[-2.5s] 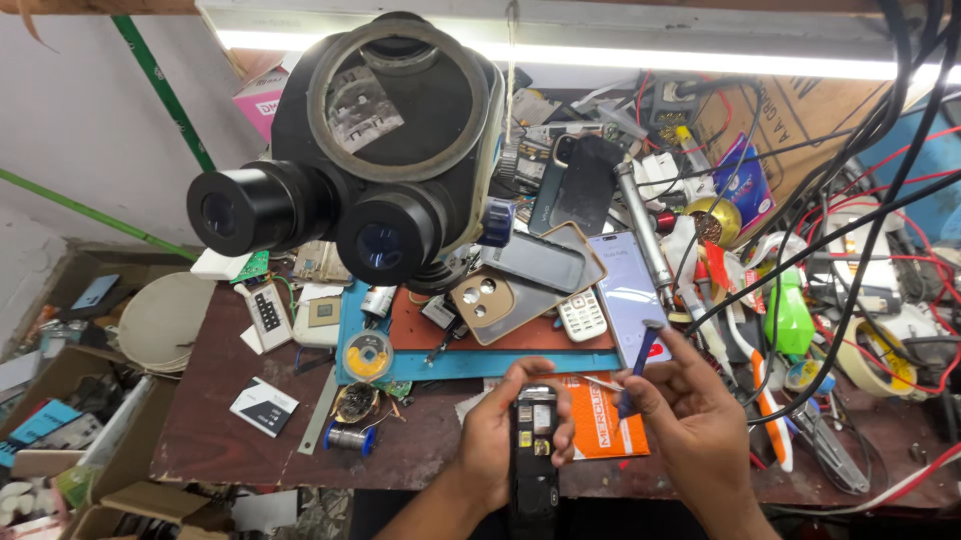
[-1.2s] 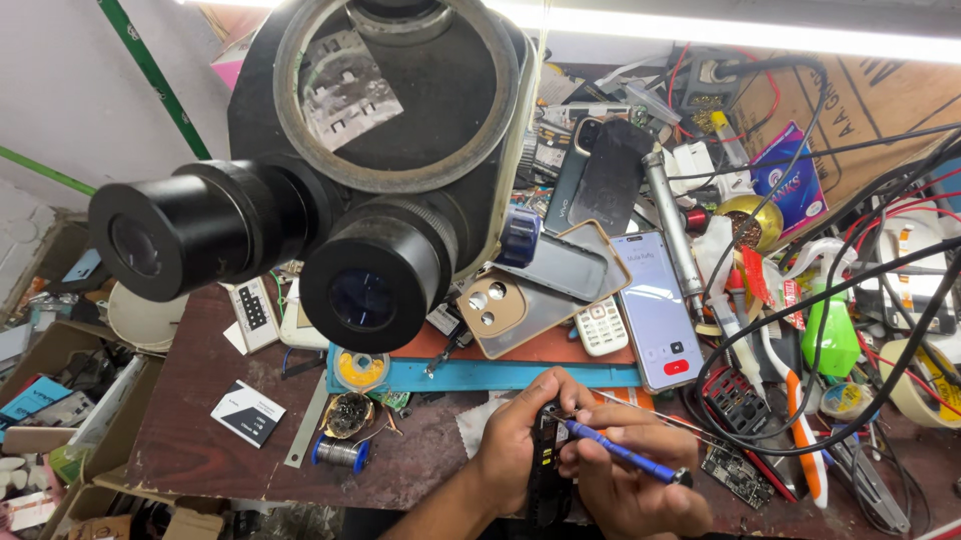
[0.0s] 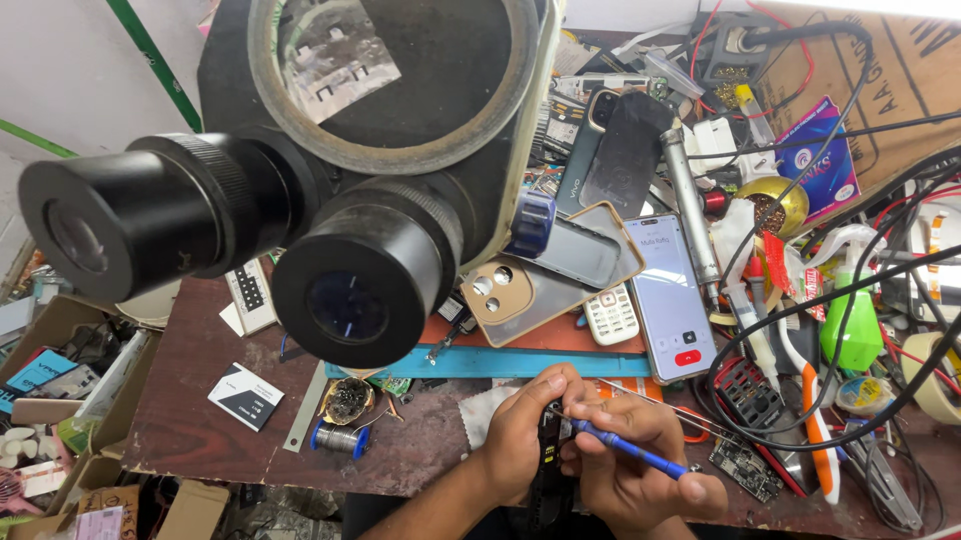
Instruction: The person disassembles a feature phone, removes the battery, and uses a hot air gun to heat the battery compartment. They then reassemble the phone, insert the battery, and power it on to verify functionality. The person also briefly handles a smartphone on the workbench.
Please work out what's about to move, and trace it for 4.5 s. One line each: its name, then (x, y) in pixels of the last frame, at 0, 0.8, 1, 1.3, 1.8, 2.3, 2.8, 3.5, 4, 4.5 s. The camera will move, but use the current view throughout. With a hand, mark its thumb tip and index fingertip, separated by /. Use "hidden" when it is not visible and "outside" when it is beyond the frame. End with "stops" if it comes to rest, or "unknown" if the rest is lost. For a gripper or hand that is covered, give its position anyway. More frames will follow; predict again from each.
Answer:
blue precision screwdriver: (634, 451) (628, 440) (629, 456) (636, 448) (644, 462) (632, 432) (633, 428) (641, 456) (622, 484) (612, 499)
left hand: (556, 374)/(570, 404) (554, 371)/(568, 401) (556, 364)/(567, 394) (558, 367)/(572, 400) (560, 375)/(576, 408) (556, 363)/(571, 394) (557, 359)/(573, 392) (506, 336)/(559, 384) (512, 339)/(566, 390) (512, 337)/(569, 388)
right hand: (583, 435)/(609, 417) (574, 418)/(643, 418) (589, 434)/(578, 420) (581, 427)/(597, 412) (589, 441)/(604, 423) (581, 413)/(660, 441) (582, 410)/(673, 438) (595, 459)/(713, 454) (570, 472)/(662, 494) (560, 494)/(583, 463)

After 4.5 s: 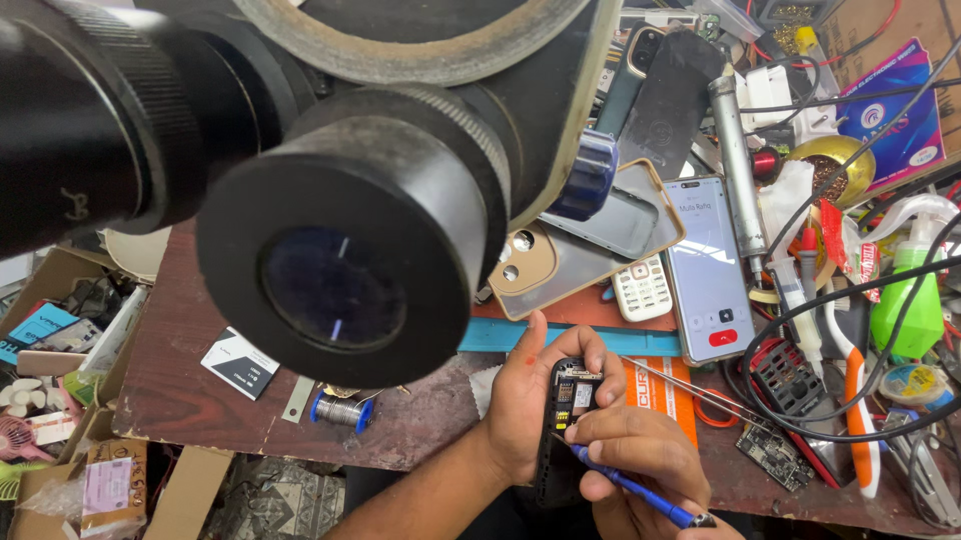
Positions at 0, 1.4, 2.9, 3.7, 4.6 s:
black feature phone: (566, 435) (563, 424) (568, 416) (577, 404) (579, 401)
blue precision screwdriver: (637, 489) (625, 473) (664, 414) (698, 379) (676, 438)
left hand: (529, 308)/(589, 366) (532, 307)/(588, 365) (517, 383)/(529, 377) (602, 444)/(578, 363) (598, 438)/(576, 363)
right hand: (579, 480)/(604, 449) (555, 441)/(583, 432) (597, 486)/(621, 365) (705, 412)/(683, 353) (671, 438)/(713, 457)

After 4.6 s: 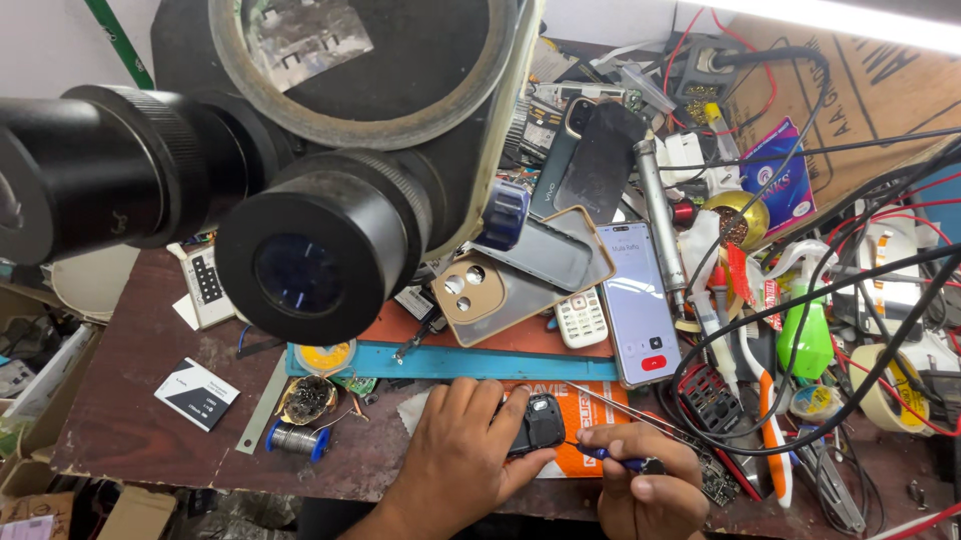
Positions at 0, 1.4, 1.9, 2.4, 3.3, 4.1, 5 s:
blue precision screwdriver: (616, 457) (592, 441) (598, 435) (671, 415) (620, 464) (678, 413) (604, 454)
left hand: (547, 462)/(525, 389) (548, 466)/(525, 392) (546, 465)/(524, 392) (546, 471)/(528, 405) (542, 452)/(524, 442) (550, 465)/(494, 407) (540, 457)/(501, 440)
right hand: (612, 458)/(647, 473) (575, 434)/(599, 438) (576, 438)/(609, 435) (641, 407)/(720, 401) (584, 467)/(664, 477) (663, 410)/(727, 412) (548, 445)/(565, 411)

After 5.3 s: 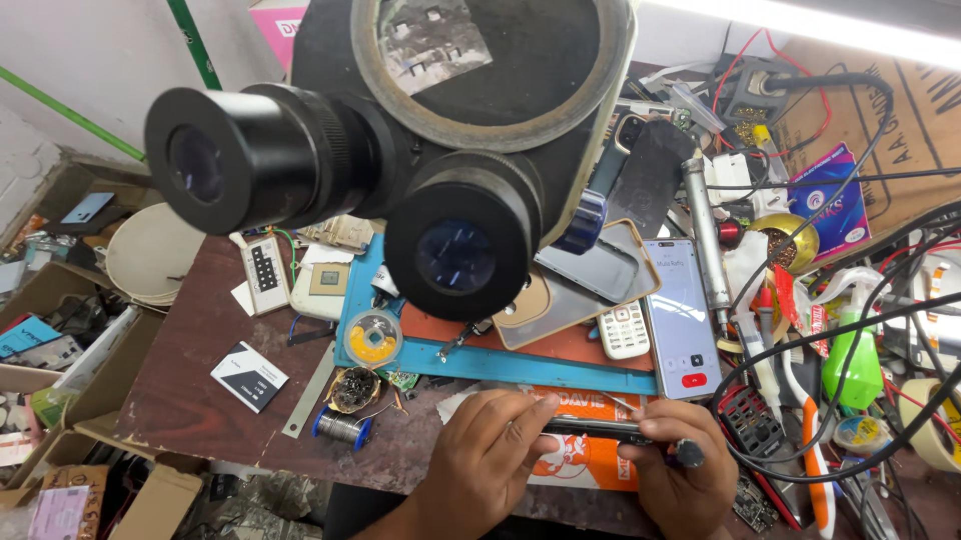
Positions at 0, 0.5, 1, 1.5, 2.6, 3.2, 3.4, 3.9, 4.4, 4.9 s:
black feature phone: (586, 428) (567, 427) (589, 428) (574, 455) (580, 441) (595, 472) (603, 473) (593, 457) (581, 429) (542, 468)
blue precision screwdriver: (683, 453) (622, 462) (610, 498) (608, 494) (669, 450) (662, 469) (660, 476) (655, 493) (678, 457) (578, 507)
left hand: (554, 445)/(550, 402) (543, 439)/(543, 423) (558, 461)/(568, 425) (528, 458)/(550, 428) (540, 453)/(536, 433) (571, 483)/(574, 449) (574, 490)/(580, 457) (576, 483)/(579, 444) (523, 441)/(533, 418) (532, 435)/(519, 405)
right hand: (621, 440)/(650, 423) (606, 437)/(599, 414) (594, 461)/(587, 437) (569, 467)/(586, 438) (624, 435)/(640, 412) (604, 452)/(610, 432) (594, 467)/(601, 437) (608, 476)/(620, 453) (641, 445)/(646, 421) (543, 504)/(551, 436)

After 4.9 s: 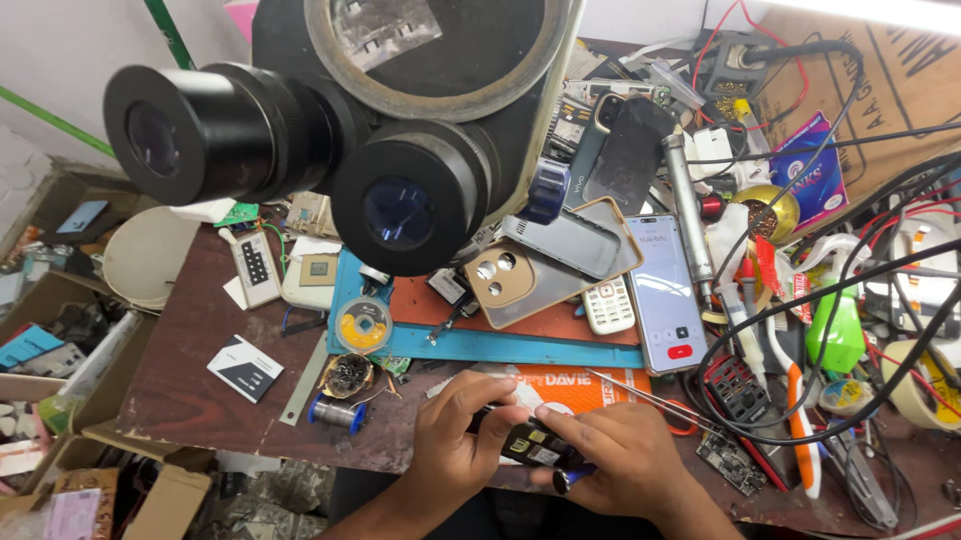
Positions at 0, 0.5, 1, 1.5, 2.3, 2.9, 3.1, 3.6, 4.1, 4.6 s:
black feature phone: (535, 442) (541, 413) (515, 416) (496, 407) (476, 398) (501, 420) (508, 421) (512, 416) (491, 410) (491, 411)
blue precision screwdriver: (571, 478) (599, 476) (571, 488) (600, 510) (740, 384) (783, 374) stops
left hand: (523, 412)/(508, 383) (513, 439)/(489, 315) (481, 378)/(526, 334) (461, 363)/(515, 329) (452, 376)/(482, 345) (490, 384)/(524, 353) (505, 385)/(538, 348) (503, 373)/(539, 343) (463, 370)/(502, 334) (478, 397)/(480, 334)
right hand: (538, 478)/(542, 412) (543, 471)/(577, 386) (558, 466)/(549, 420) (552, 502)/(567, 440) (722, 387)/(739, 381) (734, 392)/(751, 393) (610, 422)/(614, 407) (573, 405)/(594, 417) (577, 418)/(567, 406) (529, 423)/(537, 414)

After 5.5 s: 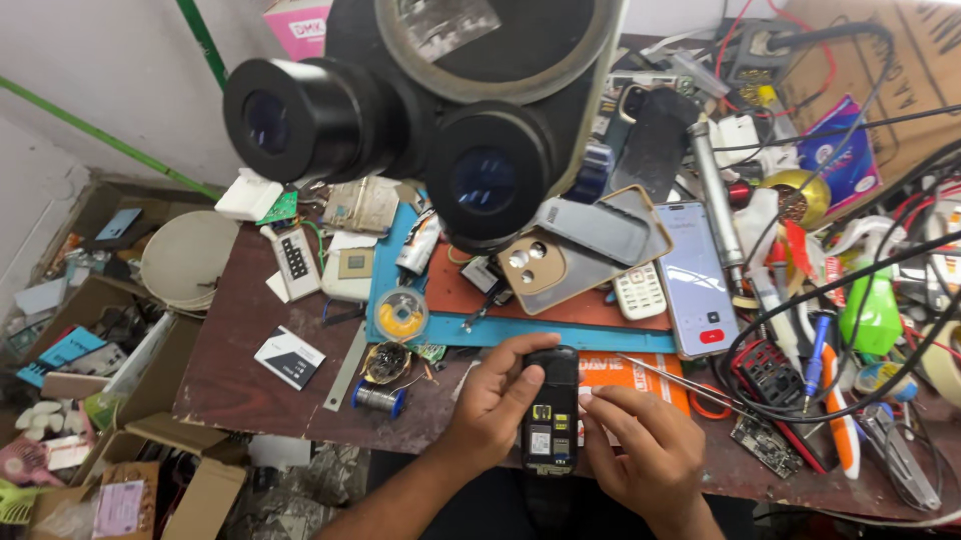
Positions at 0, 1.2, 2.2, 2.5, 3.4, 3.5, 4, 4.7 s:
black feature phone: (550, 409) (554, 408) (551, 406) (545, 402) (543, 378) (545, 388) (577, 406) (577, 405)
left hand: (540, 372)/(557, 341) (555, 380)/(569, 348) (552, 376)/(564, 342) (539, 363)/(552, 329) (534, 377)/(500, 351) (542, 380)/(506, 334) (566, 398)/(571, 366) (569, 397)/(567, 380)
right hand: (586, 412)/(591, 396) (567, 424)/(574, 416) (565, 423)/(571, 415) (659, 385)/(642, 373) (570, 416)/(570, 366) (577, 408)/(572, 380) (601, 404)/(593, 365) (589, 404)/(587, 361)

